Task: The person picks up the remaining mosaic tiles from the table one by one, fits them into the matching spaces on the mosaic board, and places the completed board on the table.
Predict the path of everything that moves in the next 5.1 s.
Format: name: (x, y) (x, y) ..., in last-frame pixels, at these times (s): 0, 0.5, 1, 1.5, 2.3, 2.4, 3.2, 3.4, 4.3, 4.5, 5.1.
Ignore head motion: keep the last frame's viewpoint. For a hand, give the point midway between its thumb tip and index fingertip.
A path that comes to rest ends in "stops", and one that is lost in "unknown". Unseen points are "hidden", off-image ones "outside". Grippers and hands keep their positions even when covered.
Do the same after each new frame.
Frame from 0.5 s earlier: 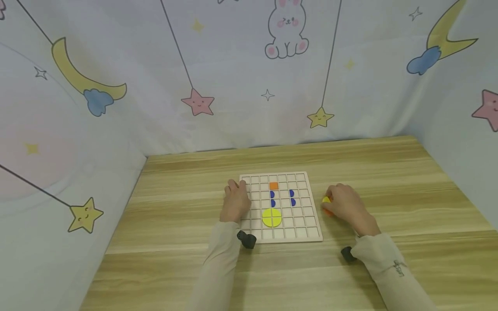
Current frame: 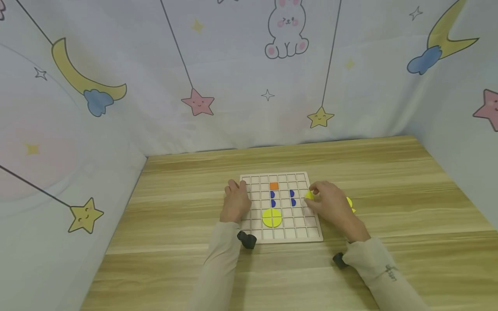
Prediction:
yellow quarter-circle tile: (309, 195) (295, 205) (289, 210) stops
yellow quarter-circle tile: hidden (337, 208) (337, 208) (337, 208) (337, 208) (337, 208) (337, 208) (337, 207) (315, 201) (307, 204) (297, 212)
right hand: (302, 194) (288, 204) (282, 210) (285, 212) (290, 209) (294, 208) (333, 207) (332, 207) (311, 200) (304, 203) (295, 211)

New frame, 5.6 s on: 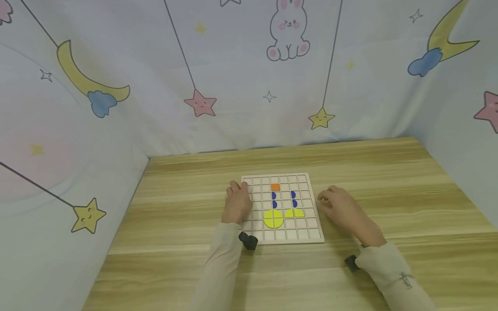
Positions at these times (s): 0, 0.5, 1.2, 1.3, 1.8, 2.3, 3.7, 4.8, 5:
yellow quarter-circle tile: (350, 203) (350, 203) (349, 199) (346, 196) (315, 207) (298, 218) (290, 220) stops
right hand: (314, 202) (346, 207) (343, 203) (341, 199) (311, 208) (295, 218) (286, 222) (337, 211) (344, 214)

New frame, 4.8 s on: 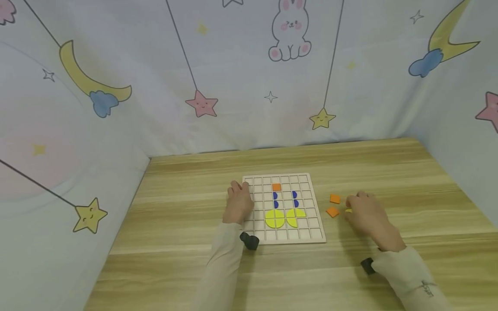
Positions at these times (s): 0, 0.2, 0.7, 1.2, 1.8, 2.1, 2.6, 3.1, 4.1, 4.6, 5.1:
yellow quarter-circle tile: (349, 211) (352, 213) (353, 213) (330, 209) (306, 224) (306, 227) (303, 223) stops
orange square tile: (333, 212) (333, 212) (333, 212) (333, 212) hidden hidden hidden hidden (332, 211) (329, 206) (297, 184)
right hand: (338, 211) (345, 213) (348, 215) (325, 209) (299, 224) (300, 227) (298, 223) (297, 221) (328, 212) (325, 205) (292, 185)

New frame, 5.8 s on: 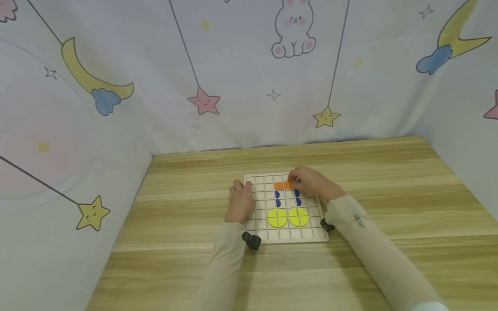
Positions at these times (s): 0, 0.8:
right hand: (284, 183) (328, 190)

